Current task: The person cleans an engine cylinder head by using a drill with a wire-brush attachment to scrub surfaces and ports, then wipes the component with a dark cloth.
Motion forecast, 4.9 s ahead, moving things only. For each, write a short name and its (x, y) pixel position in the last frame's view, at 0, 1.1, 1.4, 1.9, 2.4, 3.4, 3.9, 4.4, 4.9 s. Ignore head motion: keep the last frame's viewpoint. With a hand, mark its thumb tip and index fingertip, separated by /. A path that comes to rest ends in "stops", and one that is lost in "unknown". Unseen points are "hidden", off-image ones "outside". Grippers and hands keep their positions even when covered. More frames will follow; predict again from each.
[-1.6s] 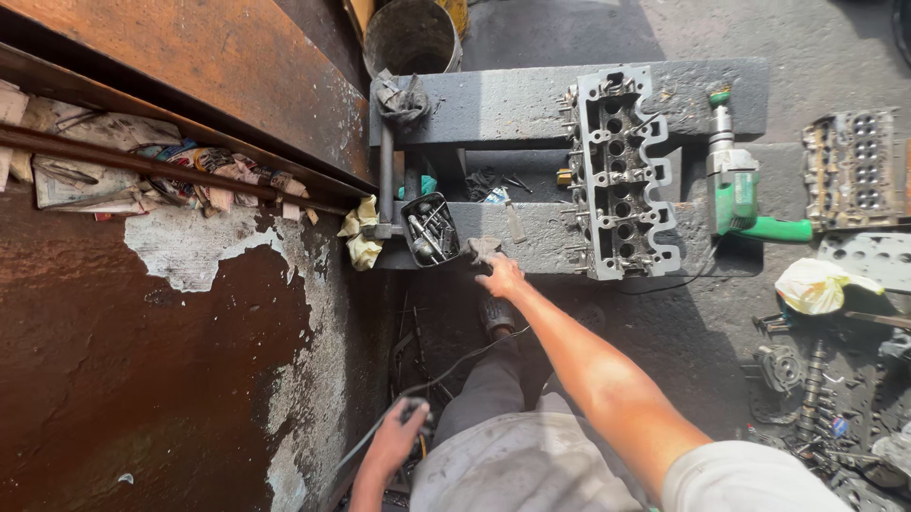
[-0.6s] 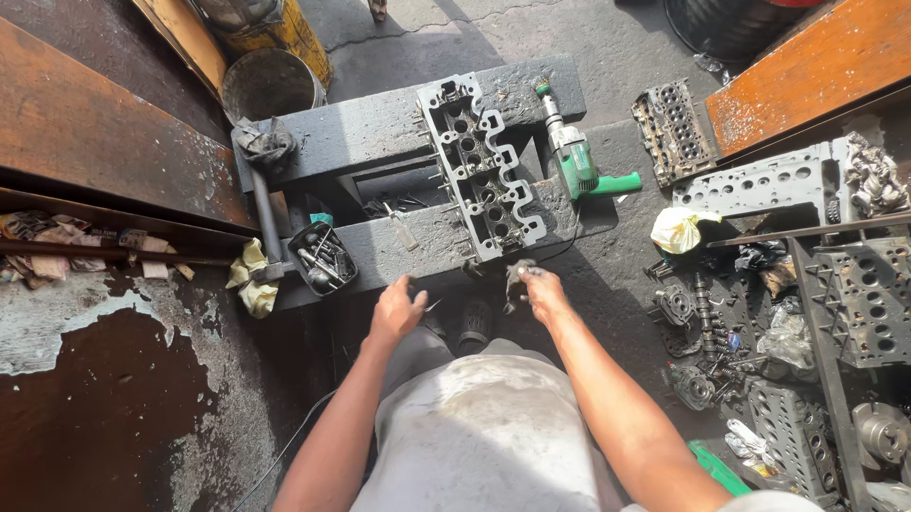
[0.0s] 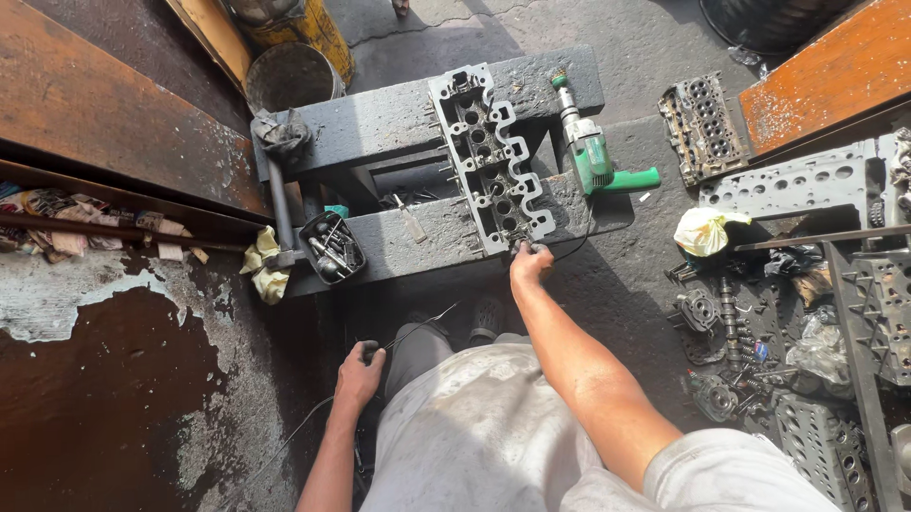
dark grey cloth: (522, 249) (518, 252) (527, 249) (474, 279) (519, 258) (499, 262) (513, 259) (494, 277) (493, 271)
left hand: (382, 351)/(373, 345) (384, 345)/(377, 342) (379, 346)/(372, 343) (391, 351)/(384, 350) (391, 354)/(382, 352) (386, 369)/(376, 366) (387, 362)/(378, 360) (384, 364)/(375, 361) (368, 358)/(366, 356)
right hand: (523, 242)/(525, 247) (522, 239)/(525, 245) (525, 241)/(529, 247) (503, 269)/(496, 271) (510, 254)/(516, 248) (510, 271)/(513, 246) (506, 269)/(509, 248) (493, 271)/(489, 271) (530, 270)/(527, 284)

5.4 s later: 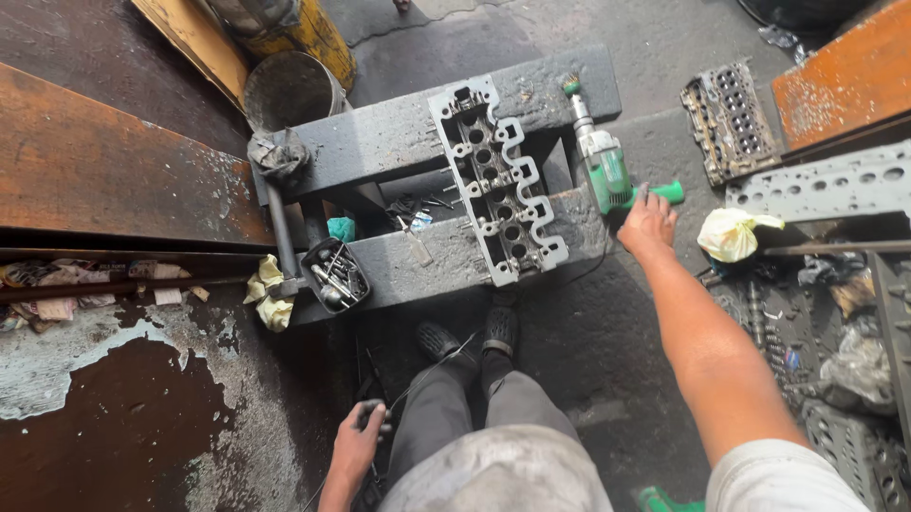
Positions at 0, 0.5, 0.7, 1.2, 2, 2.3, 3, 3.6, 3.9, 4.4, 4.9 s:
green electric drill with wire brush: (605, 165) (595, 166) (591, 180) (596, 398) (582, 395) (579, 401) (577, 395) (594, 391) (594, 401) (594, 391) (592, 392)
left hand: (381, 408)/(384, 406) (391, 440)/(390, 439) (407, 430)/(406, 428) (560, 333)/(562, 327) (574, 332)/(563, 335) (571, 336)/(558, 337) (567, 336)/(556, 336) (590, 339)/(575, 331) (579, 342)/(561, 334) (587, 335)/(570, 327) (581, 339)/(562, 326)
right hand: (624, 227)/(647, 183) (616, 219)/(621, 165) (611, 234)/(621, 184) (630, 471)/(634, 404) (635, 460)/(607, 402) (628, 474)/(605, 407) (627, 457)/(603, 398) (639, 454)/(621, 391) (649, 461)/(621, 396) (642, 453)/(624, 391) (646, 453)/(619, 388)

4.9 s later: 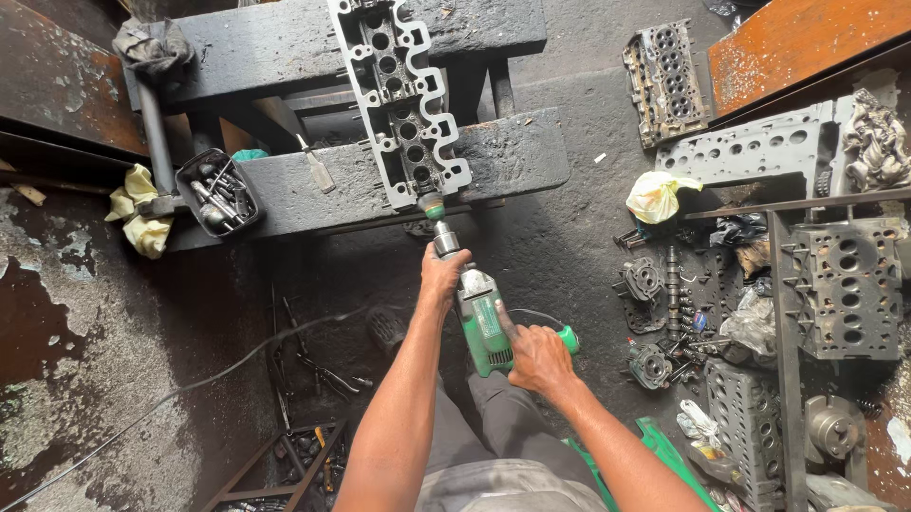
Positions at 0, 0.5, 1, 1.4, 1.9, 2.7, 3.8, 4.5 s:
green electric drill with wire brush: (483, 313) (482, 312) (479, 315) (501, 355) (476, 341) (463, 388) (547, 262) (457, 48)
left hand: (468, 252)/(454, 242) (466, 251)/(442, 250) (469, 252)/(442, 251) (499, 289)/(462, 285) (469, 266)/(450, 255) (436, 312)/(432, 314) (422, 286)/(395, 272) (329, 392)/(334, 400)
right hand: (523, 363)/(501, 299) (524, 364)/(501, 297) (517, 364)/(500, 299) (530, 409)/(519, 338) (518, 380)/(496, 319) (519, 410)/(474, 384) (581, 312)/(582, 257) (544, 133)/(537, 97)

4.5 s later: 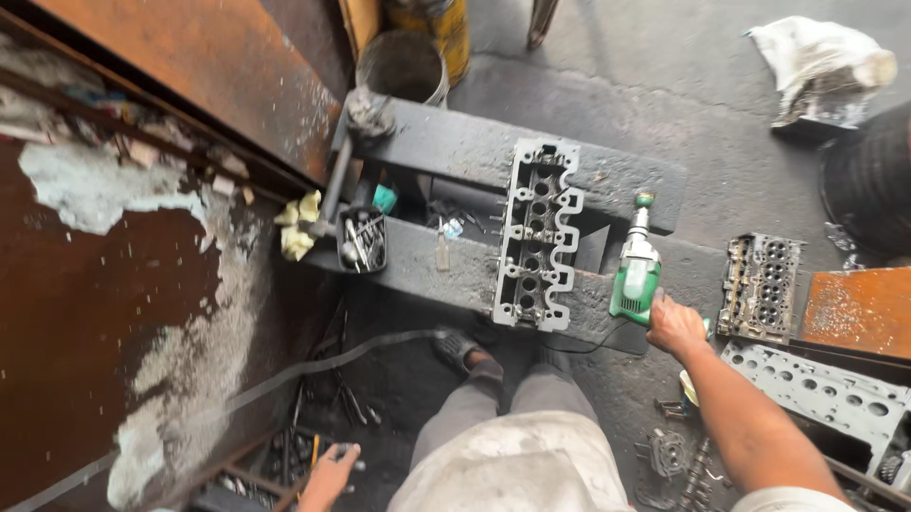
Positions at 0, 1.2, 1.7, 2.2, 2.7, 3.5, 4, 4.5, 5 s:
green electric drill with wire brush: (636, 274) (639, 274) (638, 265) (638, 257) (616, 259) stops
dark grey cloth: hidden hidden hidden hidden (469, 369) (448, 291) (429, 245) (324, 233) (330, 232)
small flat metal scraper: (443, 253) (443, 253) (443, 253) (443, 253) (443, 253) (443, 253) (444, 237) (445, 223) (395, 208)
left hand: (357, 439)/(354, 444) (504, 380)/(502, 380) (487, 315)/(477, 310) (488, 322)/(477, 317) (494, 402)/(474, 383) (451, 297)/(434, 278) (414, 227)/(426, 234) (316, 221)/(301, 231) (331, 236)/(318, 238)
right hand: (651, 332)/(660, 299) (630, 293)/(678, 250) unknown

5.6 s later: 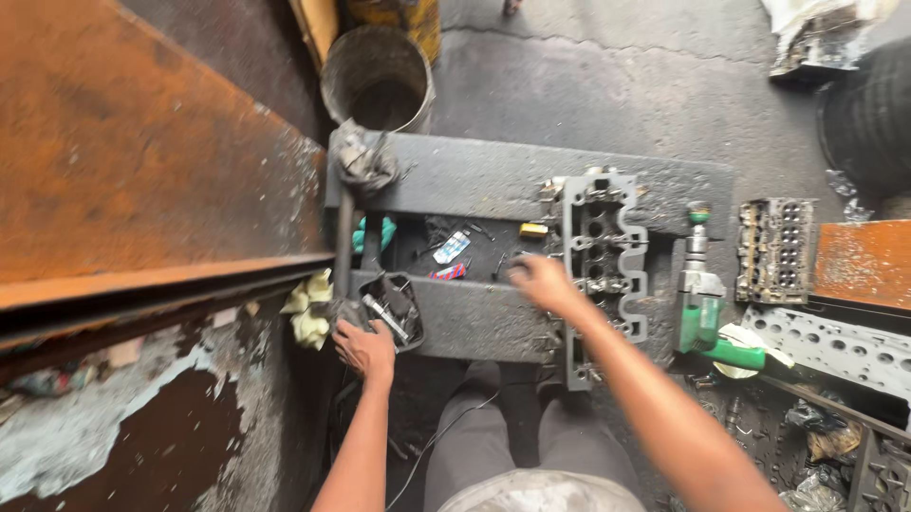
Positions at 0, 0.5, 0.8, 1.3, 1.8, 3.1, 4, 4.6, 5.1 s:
grey aluminium engine cylinder head: (598, 273) (612, 272) (597, 274) (588, 285) (619, 301) (656, 411) (626, 386) (620, 368) (537, 250)
left hand: (376, 319)/(344, 317) (552, 209)/(537, 213) (570, 204)/(538, 219) (566, 227)/(546, 235) (585, 286)/(573, 279) (571, 427)/(578, 388) (529, 295)/(517, 291) (498, 326)/(498, 337) (441, 271)/(447, 277)
right hand: (511, 274)/(512, 261) (623, 198)/(622, 204) (599, 234)/(611, 240) (595, 257)/(595, 262) (638, 312)/(635, 339) (720, 382)/(699, 390) (728, 397)/(714, 401) (753, 405)/(736, 406) (643, 241)/(641, 255)

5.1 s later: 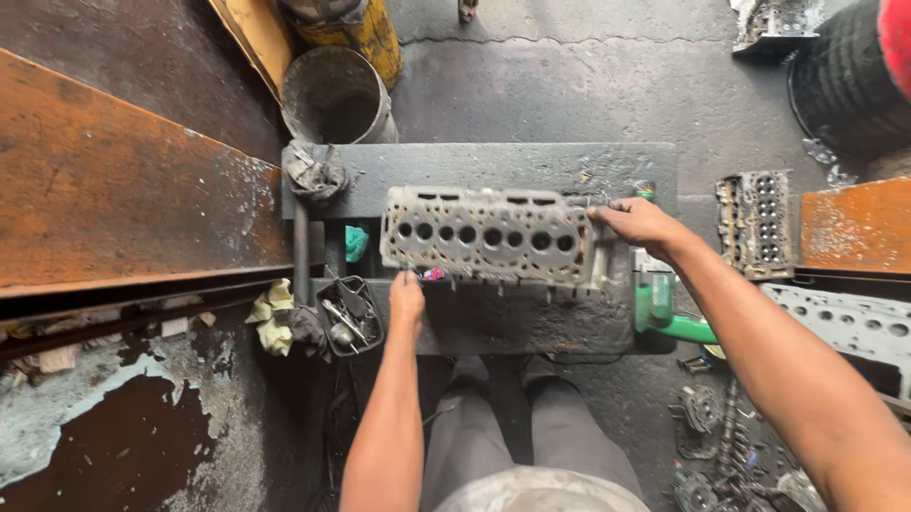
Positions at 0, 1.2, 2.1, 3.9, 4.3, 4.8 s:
dark grey cloth: (307, 329) (307, 329) (298, 337) hidden (572, 267) (568, 253)
left hand: (411, 271)/(419, 277) (429, 293)/(427, 304) (296, 329)/(288, 326) (178, 213)/(21, 226) (513, 251)/(422, 237) (510, 246)/(420, 233)
right hand: (593, 216)/(597, 231) (578, 290)/(600, 266) (528, 354)/(533, 336) (558, 258)/(562, 257) (561, 251)/(564, 256) (555, 256)/(549, 260)

